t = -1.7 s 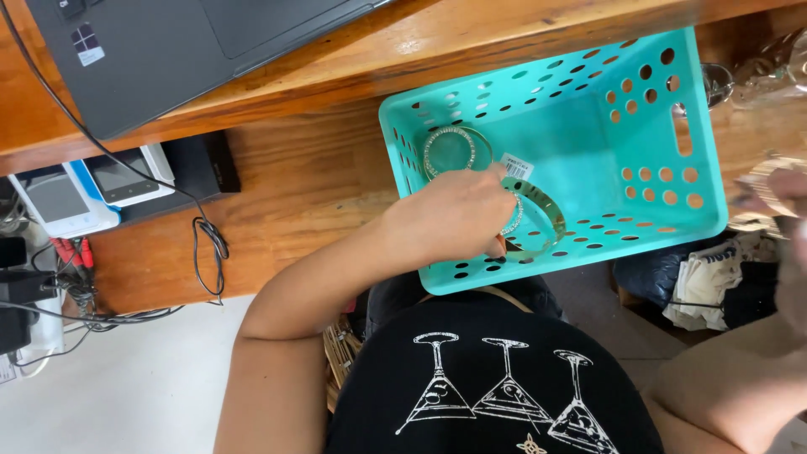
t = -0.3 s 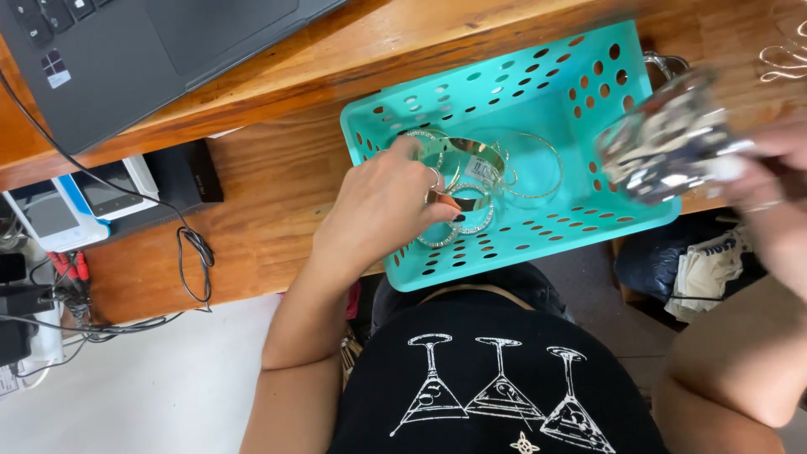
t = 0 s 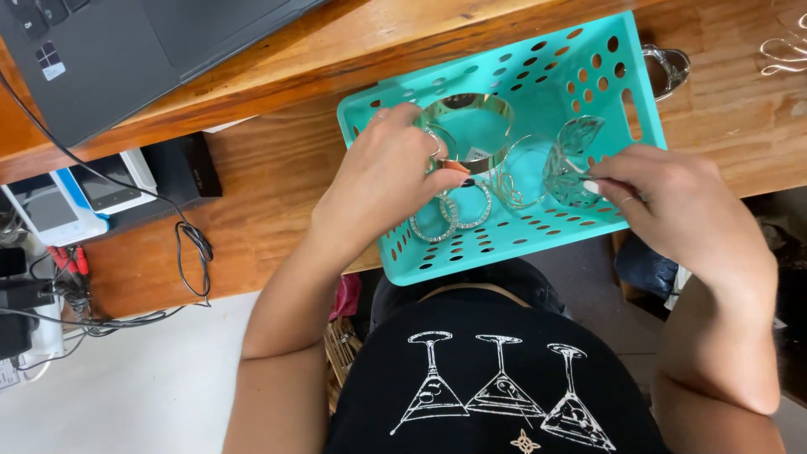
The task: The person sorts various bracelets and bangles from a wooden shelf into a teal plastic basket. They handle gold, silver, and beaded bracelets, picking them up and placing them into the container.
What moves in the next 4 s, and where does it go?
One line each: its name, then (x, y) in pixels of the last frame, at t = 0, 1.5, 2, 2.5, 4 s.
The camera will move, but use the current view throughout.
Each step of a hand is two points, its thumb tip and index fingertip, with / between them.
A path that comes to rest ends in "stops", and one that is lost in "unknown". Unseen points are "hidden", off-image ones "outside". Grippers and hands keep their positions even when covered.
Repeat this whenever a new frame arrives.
wide smooth gold bangle: (469, 131) (532, 114) stops
wide shiny silver cuff: (574, 164) hidden (554, 174) stops
silver openwork bangle: (663, 71) (623, 187) (481, 160) (476, 129) (463, 123)
gold wire swirl arm cuff: (784, 48) (784, 48) (784, 48) hidden (437, 183)
left hand: (465, 181)/(444, 174) (570, 234)/(614, 158) (470, 191)/(458, 192) (444, 145)/(459, 154) (543, 234)/(540, 209)
right hand: (596, 184)/(603, 191) (666, 220)/(651, 202) unknown

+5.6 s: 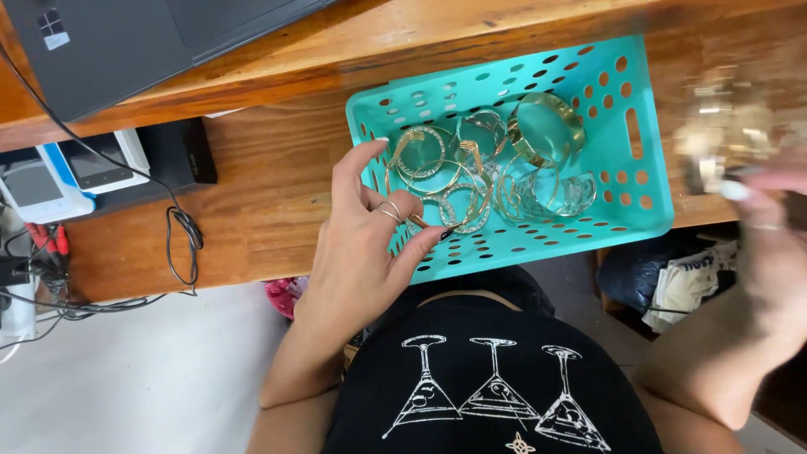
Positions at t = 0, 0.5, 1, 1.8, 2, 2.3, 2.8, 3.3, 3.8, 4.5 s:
wide shiny silver cuff: (561, 193) (561, 193) (561, 193) (546, 195) (569, 184) (766, 136) (689, 84) (686, 71) stops
gold wire swirl arm cuff: (526, 189) (526, 189) (526, 189) (526, 189) (526, 189) (526, 189) (526, 189) (526, 189) (526, 195) (683, 176)
gold wire swirl arm cuff: (441, 195) (460, 201) (447, 196) (447, 196) (447, 196) (447, 196) hidden hidden hidden hidden
gold zigzag cuff: (464, 161) (442, 168) (430, 129) (444, 142) stops
wide textured gold cuff: (725, 132) (546, 130) (540, 132) (540, 132) (540, 132) (540, 132) (540, 132) (535, 125) (545, 128) (543, 137)
left hand: (440, 229)/(417, 221) (456, 236)/(431, 221) (458, 185)/(428, 172) (509, 252)/(500, 225) (489, 239)/(486, 204) (476, 219)/(515, 189) (484, 183)/(483, 192) (534, 185)/(507, 184) (559, 138)/(545, 157) (521, 157)/(538, 130)
right hand: (694, 175)/(709, 170) (579, 150)/(562, 122) (561, 283)/(556, 246) (542, 217)/(559, 212) (573, 213)/(596, 223) (795, 166)/(778, 184) (669, 112)/(674, 98) (732, 102)/(729, 109) (562, 176)/(554, 166) (765, 158)/(711, 176)

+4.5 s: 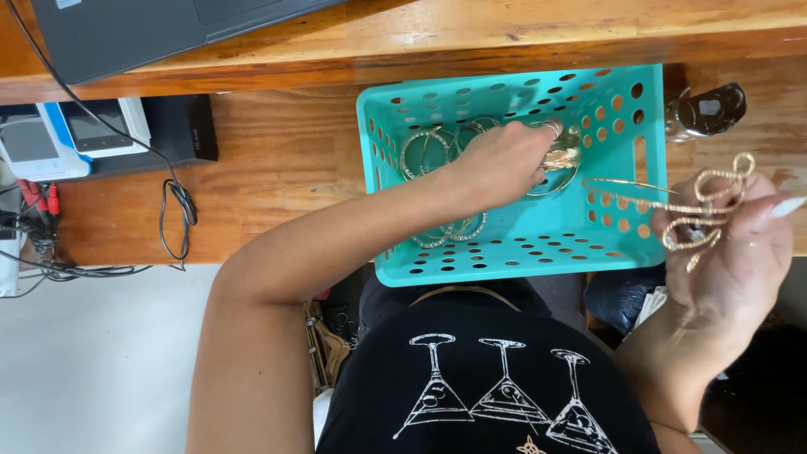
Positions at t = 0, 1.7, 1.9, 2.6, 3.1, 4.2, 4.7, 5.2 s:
silver openwork bangle: (478, 134) (478, 134) (478, 134) (478, 134) (478, 134) (478, 134) (473, 146) (474, 161)
gold wire swirl arm cuff: (691, 208) (680, 175) stops
gold wire swirl arm cuff: hidden (463, 194) (462, 200) (452, 212) (452, 207) hidden (739, 113) (739, 113)
gold zigzag cuff: (455, 145) (455, 145) (455, 145) (455, 145) hidden (466, 148) (463, 145) (481, 165)
wide textured gold cuff: (555, 151) (781, 194) (763, 177) (740, 171) stops
left hand: (530, 169)/(551, 144) (468, 233)/(462, 206) (473, 245)/(444, 235) (446, 213)/(457, 201) (457, 165)/(469, 155) (439, 210)/(476, 170) (438, 180)/(461, 159) (459, 195)/(446, 179)
right hand: (774, 200)/(718, 211) (795, 208)/(791, 210) (750, 198)/(753, 195) (537, 216)/(535, 203) (501, 226)/(482, 198) unknown

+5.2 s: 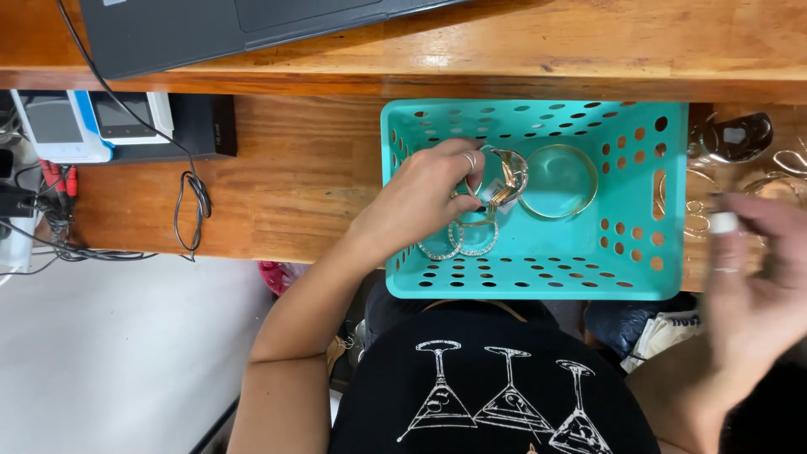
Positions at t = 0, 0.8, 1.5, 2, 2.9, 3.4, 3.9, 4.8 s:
silver openwork bangle: (499, 177) (541, 195) (527, 237) (530, 235) stops
gold zigzag cuff: (502, 179) (532, 218) (465, 236) (504, 237) (717, 219) hidden hidden hidden
polished gold bangle with tag: (451, 168) (451, 168) (451, 168) (451, 168) (451, 168) (451, 168) (451, 162) (480, 184)
left hand: (478, 207)/(467, 190) (531, 268)/(525, 137) (474, 185)/(488, 160) (497, 199)/(512, 125) (439, 233)/(481, 210) (449, 215)/(472, 192) (476, 201)/(489, 188) (469, 215)/(452, 181)
right hand: (671, 220)/(681, 205) (549, 218)/(584, 179) (528, 244)/(535, 226) (559, 249)/(527, 208) (694, 278)/(675, 266) unknown

